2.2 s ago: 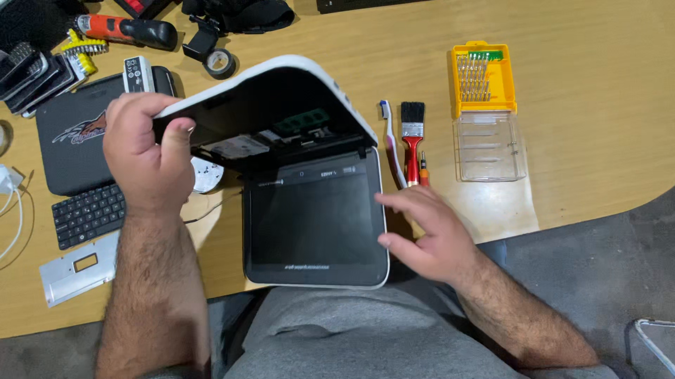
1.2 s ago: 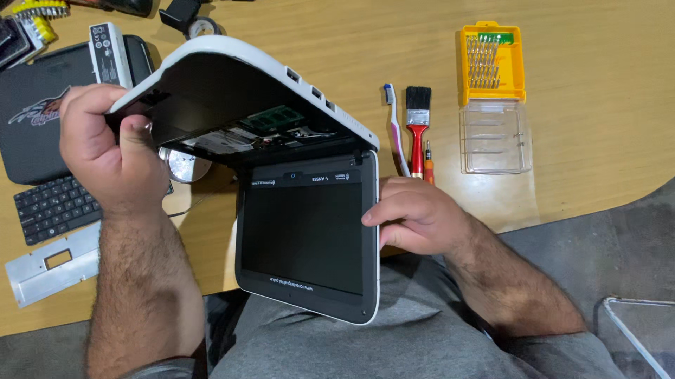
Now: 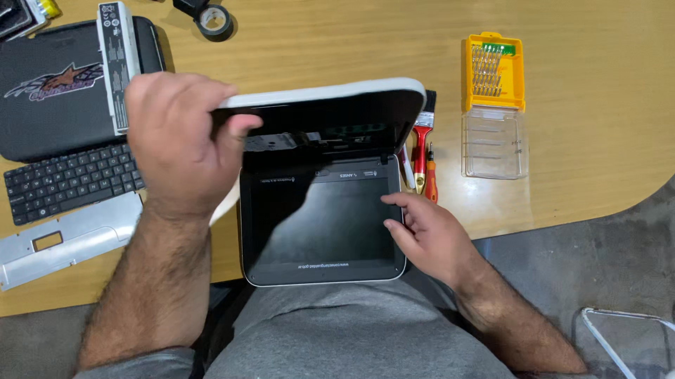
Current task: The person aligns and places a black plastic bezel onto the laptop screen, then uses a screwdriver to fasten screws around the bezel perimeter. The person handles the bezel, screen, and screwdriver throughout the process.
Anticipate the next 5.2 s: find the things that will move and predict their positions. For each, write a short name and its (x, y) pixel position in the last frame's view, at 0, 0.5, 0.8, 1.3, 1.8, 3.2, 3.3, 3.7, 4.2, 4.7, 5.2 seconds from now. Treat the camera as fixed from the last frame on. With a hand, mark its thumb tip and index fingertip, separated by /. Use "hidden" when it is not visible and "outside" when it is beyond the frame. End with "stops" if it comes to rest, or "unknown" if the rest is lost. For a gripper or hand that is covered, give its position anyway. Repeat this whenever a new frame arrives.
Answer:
white and black laptop: (320, 168) (319, 168) (314, 166) (304, 165) (300, 168) (312, 160) stops
left hand: (255, 127)/(230, 95) (274, 112)/(245, 86) (194, 116)/(224, 101) (194, 117)/(225, 95) (195, 117)/(225, 99) (263, 205)/(248, 192) (285, 224)/(277, 194) (310, 218)/(295, 173) (311, 216)/(304, 177) (308, 214)/(301, 174) (306, 211)/(298, 170)
right hand: (390, 225)/(383, 200) (348, 214)/(364, 164) (348, 211)/(353, 169) (300, 224)/(305, 168) (253, 237)/(244, 177) (382, 229)/(391, 192) (379, 225)/(385, 190) (338, 214)/(341, 168) (319, 218)/(320, 173) (339, 205)/(356, 159) (355, 198)/(380, 157)

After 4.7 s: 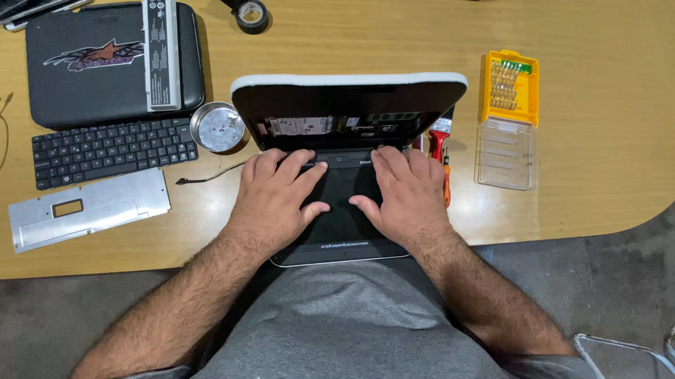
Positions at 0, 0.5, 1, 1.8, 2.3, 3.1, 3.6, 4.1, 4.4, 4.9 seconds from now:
orange-handled screwdriver: (447, 179) (447, 179) (447, 179) (447, 179) (447, 179) (463, 187) (445, 214) (414, 223) (420, 219) (591, 173)
thin black cable: (218, 175) (218, 175) (253, 161) (237, 166) (211, 179) stops
left hand: (325, 204)/(322, 165) (323, 202)/(319, 161) (253, 179)/(250, 164) (214, 177)/(220, 176) (263, 187)/(263, 179) (279, 194)/(277, 190) (375, 217)/(385, 190) (376, 216)/(369, 211) (374, 221)/(375, 205) (369, 220)/(372, 206)
right hand: (355, 199)/(376, 156) (372, 192)/(399, 156) (387, 228)/(399, 189) (383, 257)/(382, 242) (380, 254)/(386, 239) (449, 206)/(458, 195) (447, 228)/(463, 221) (415, 233)/(424, 224) (425, 232)/(433, 221) (610, 180)/(612, 173)

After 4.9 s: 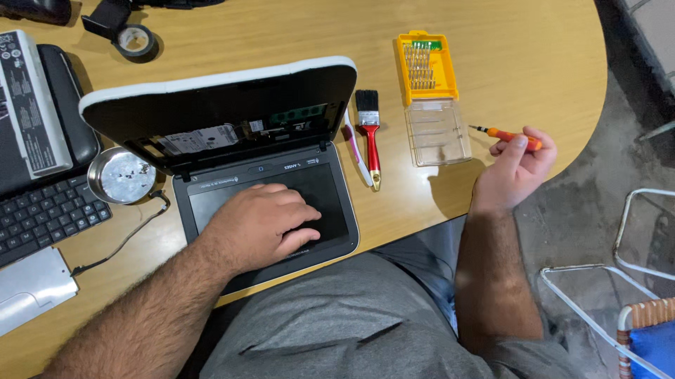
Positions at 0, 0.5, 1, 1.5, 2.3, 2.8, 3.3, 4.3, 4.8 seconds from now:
orange-handled screwdriver: (508, 137) (491, 132) (490, 150) (362, 208) (338, 221) (322, 240) stops
left hand: (316, 234)/(317, 218) (315, 233)/(315, 219) (317, 231)/(317, 218) (313, 220)/(320, 196) (313, 216)/(316, 213) (313, 228)/(308, 227) (316, 235)/(312, 232) (314, 239)/(312, 238) (316, 238)/(308, 238)
right hand: (526, 139)/(526, 132) (499, 125)/(503, 122) (515, 150)/(515, 145) (410, 211)/(410, 193) (384, 227)/(384, 210) (367, 246)/(365, 229) (361, 247)/(360, 233) (365, 248)/(360, 231) (364, 253)/(360, 235)

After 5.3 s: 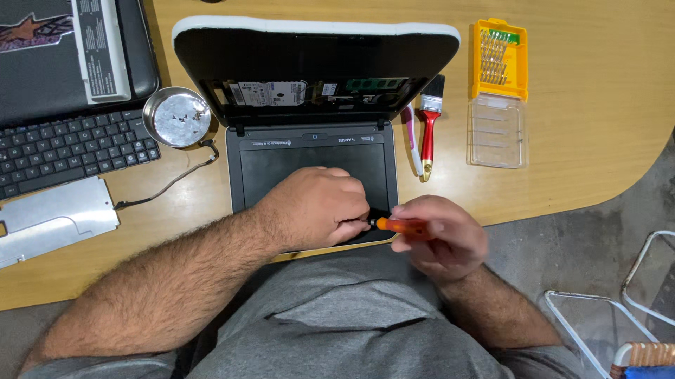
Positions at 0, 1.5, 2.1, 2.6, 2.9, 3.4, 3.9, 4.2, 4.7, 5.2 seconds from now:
orange-handled screwdriver: (402, 226) (423, 233) (420, 233) stops
left hand: (365, 221)/(358, 219) (348, 244)/(350, 220) (349, 242)/(349, 220) (347, 243)/(348, 221) (348, 242)/(348, 220) (349, 245)/(350, 219) (351, 245)/(352, 219) (353, 244)/(352, 219) (348, 242)/(350, 218) (346, 244)/(349, 219)
right hand: (394, 244)/(426, 219) (419, 246)/(436, 233) (417, 246)/(430, 235) (414, 248)/(426, 236) (409, 246)/(420, 234) (419, 255)/(426, 250) (409, 251)/(422, 245) (402, 253)/(419, 247) (419, 249)/(423, 234) (412, 252)/(422, 244)

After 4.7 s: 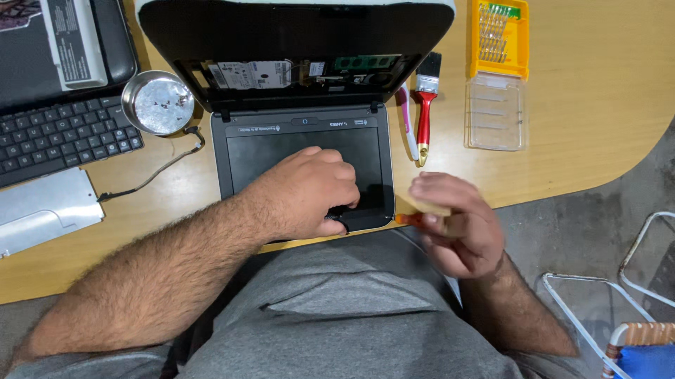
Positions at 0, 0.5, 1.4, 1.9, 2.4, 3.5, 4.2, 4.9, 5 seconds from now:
orange-handled screwdriver: (412, 220) (414, 223) (411, 221) (412, 221) (407, 221) (405, 222) (409, 222) (467, 208) (471, 203)
left hand: (342, 230)/(344, 205) (341, 232)/(344, 206) (337, 236)/(348, 207) (338, 237)/(350, 206) (338, 236)/(347, 207) (338, 238)/(346, 208) stops
right hand: (414, 235)/(418, 220) (408, 238)/(418, 230) (405, 225)/(410, 219) (406, 229)/(429, 227) (401, 226)/(406, 221) (406, 235)/(409, 225) (408, 230)/(413, 223) (486, 220)/(521, 207) (491, 210)/(516, 203)

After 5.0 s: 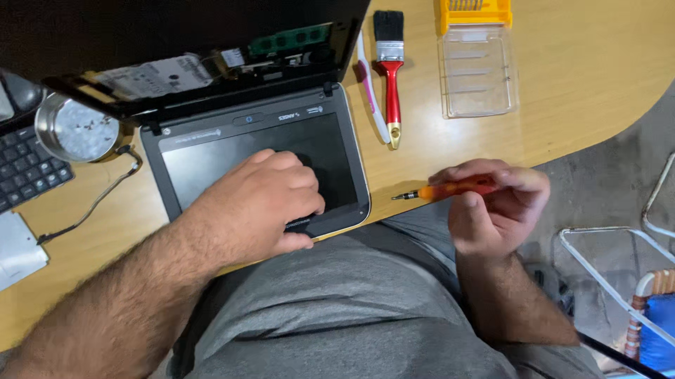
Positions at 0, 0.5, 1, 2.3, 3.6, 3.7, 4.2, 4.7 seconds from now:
orange-handled screwdriver: (447, 189) (447, 176) (575, 75) (392, 136) (355, 138) (355, 140) (345, 152) (354, 151)
left hand: (307, 249)/(311, 216) (306, 250)/(312, 215) (318, 235)/(311, 208) (312, 189)/(311, 152) (287, 140)/(281, 113) (288, 141)/(284, 115) (289, 139)/(283, 115) (297, 151)/(291, 135)
right hand: (471, 195)/(500, 183) (470, 184)/(497, 169) (590, 76)/(623, 71) (428, 135)/(462, 106) (377, 149)/(411, 135) (375, 152)/(409, 138) (359, 170)/(396, 160) (377, 163)/(404, 152)

